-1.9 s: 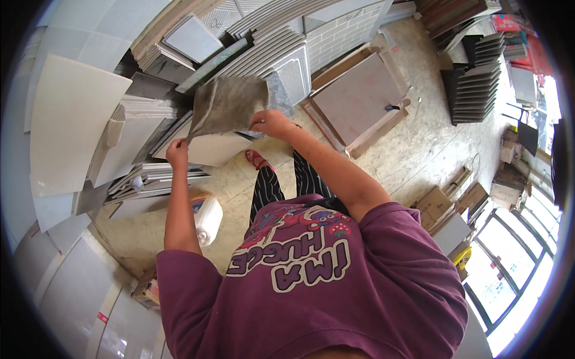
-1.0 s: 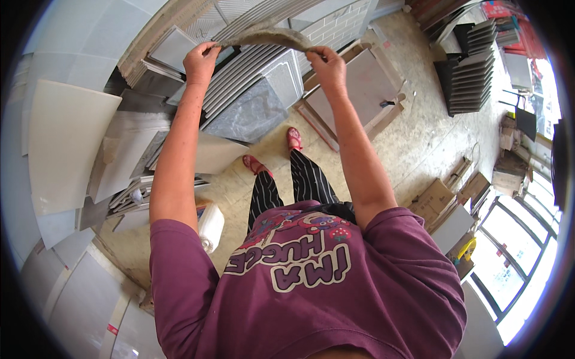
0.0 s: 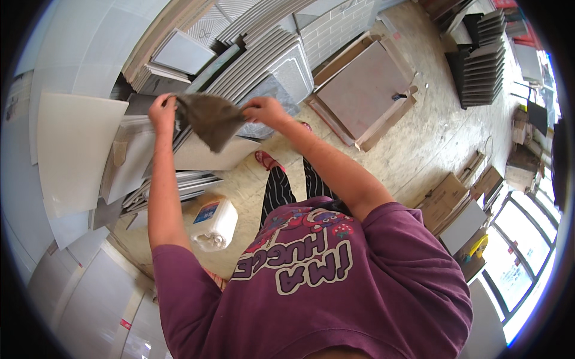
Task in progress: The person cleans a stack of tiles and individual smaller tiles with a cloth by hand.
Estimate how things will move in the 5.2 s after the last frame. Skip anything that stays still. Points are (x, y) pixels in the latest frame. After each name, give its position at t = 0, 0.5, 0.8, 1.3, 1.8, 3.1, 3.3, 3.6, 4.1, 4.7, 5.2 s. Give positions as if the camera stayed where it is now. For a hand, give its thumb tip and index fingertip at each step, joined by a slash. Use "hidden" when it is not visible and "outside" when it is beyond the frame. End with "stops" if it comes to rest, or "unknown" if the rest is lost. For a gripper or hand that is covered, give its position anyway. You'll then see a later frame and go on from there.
dirty grey-brown cloth: (212, 118) (286, 12) (263, 39) (201, 141) (263, 59) (239, 104) (268, 72) (288, 43) (230, 135) (247, 100) (279, 48)
left hand: (171, 96)/(171, 94) (237, 9)/(237, 9) (211, 57)/(210, 55) (160, 132)/(160, 133) (226, 34)/(222, 35) (204, 92)/(201, 92) (234, 48)/(231, 48) (242, 41)/(239, 39) (185, 154)/(184, 155) (217, 96)/(214, 97) (242, 62)/(241, 63)
right hand: (245, 112)/(243, 112) (339, 30)/(336, 30) (289, 70)/(289, 68) (233, 140)/(232, 138) (319, 50)/(317, 51) (284, 93)/(284, 91) (323, 60)/(322, 60) (337, 54)/(337, 53) (254, 153)/(253, 152) (295, 79)/(295, 78) (326, 42)/(327, 41)

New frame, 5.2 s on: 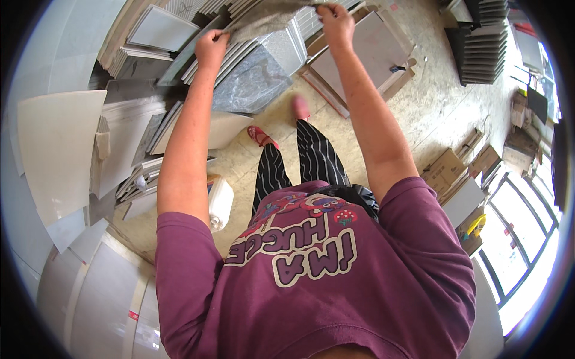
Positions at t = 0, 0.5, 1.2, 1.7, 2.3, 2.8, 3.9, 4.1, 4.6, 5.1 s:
dirty grey-brown cloth: (268, 15) (215, 124) (253, 29) (240, 36) (197, 116) (273, 17) (185, 108) (205, 84) (274, 5) (232, 62)
left hand: (227, 33)/(227, 34) (187, 139)/(187, 140) (208, 33)/(207, 35) (195, 75)/(195, 75) (154, 121)/(153, 119) outside (137, 93)/(136, 92) (166, 61)/(165, 60) outside (181, 92)/(181, 93)
right hand: (320, 8)/(322, 7) (244, 118)/(242, 116) outside (273, 45)/(272, 43) (233, 111)/(231, 109) (321, 24)/(319, 24) (217, 113)/(215, 113) (246, 82)/(244, 83) (330, 17)/(325, 17) (256, 91)/(256, 87)

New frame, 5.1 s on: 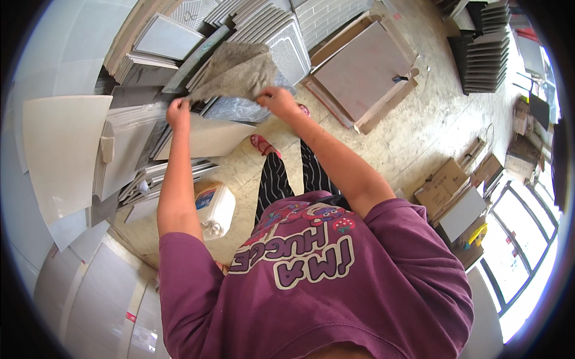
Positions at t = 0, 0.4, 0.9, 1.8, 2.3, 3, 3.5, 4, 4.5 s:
dirty grey-brown cloth: (235, 72) (195, 126) (252, 49) (229, 90) (224, 143) (207, 169) (200, 203) (199, 212) (184, 241)
left hand: (185, 100)/(185, 100) (148, 128)/(148, 127) (211, 19)/(210, 19) (181, 131)/(181, 132) (207, 149)/(208, 146) (212, 169)/(207, 166) (202, 193)/(197, 192) (192, 213)/(187, 212) (175, 239)/(163, 231)
right hand: (259, 101)/(259, 98) (226, 130)/(225, 128) (311, 40)/(307, 41) (249, 122)/(248, 119) (232, 133)/(233, 130) (206, 173)/(206, 165) (207, 214)/(194, 202) (205, 209)/(199, 201) (179, 244)/(167, 232)

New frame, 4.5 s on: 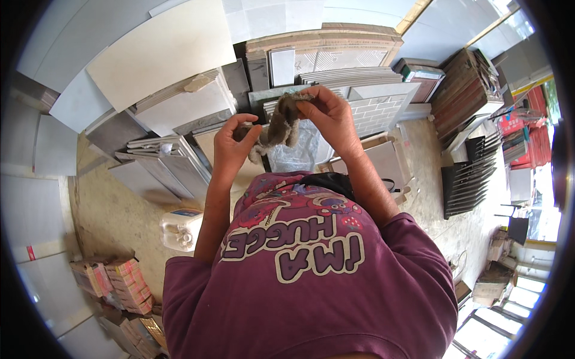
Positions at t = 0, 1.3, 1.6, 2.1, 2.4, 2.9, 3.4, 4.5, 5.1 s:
dirty grey-brown cloth: (279, 124) (321, 130) (320, 126) (308, 135) (312, 128) (321, 126) (314, 131) (314, 126) (316, 119)
left hand: (259, 129)/(255, 120) (304, 125)/(302, 120) (305, 124)/(302, 124) (310, 122)/(306, 123) (310, 121)/(306, 117) (301, 132)/(300, 126) (310, 124)/(310, 118) (314, 118)/(309, 118) (321, 134)/(316, 115)
right hand: (301, 105)/(299, 97) (339, 116)/(339, 106) (340, 112)/(341, 104) (318, 131)/(317, 115) (323, 125)/(326, 109) (337, 111)/(339, 103) (324, 123)/(324, 113) stops

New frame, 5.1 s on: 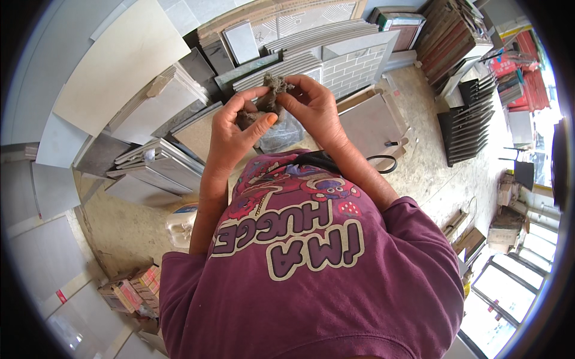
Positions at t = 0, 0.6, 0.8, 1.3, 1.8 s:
dirty grey-brown cloth: (269, 99) (274, 104) (269, 109) (266, 102) (261, 113)
left hand: (274, 116)/(267, 94) (257, 104)/(253, 103) (260, 101)/(257, 101) (261, 113)/(259, 103) (232, 118)/(228, 116)
right hand: (278, 99)/(283, 84) (282, 98)/(285, 85) (275, 107)/(279, 92) (272, 111)/(280, 90) (277, 107)/(283, 86)

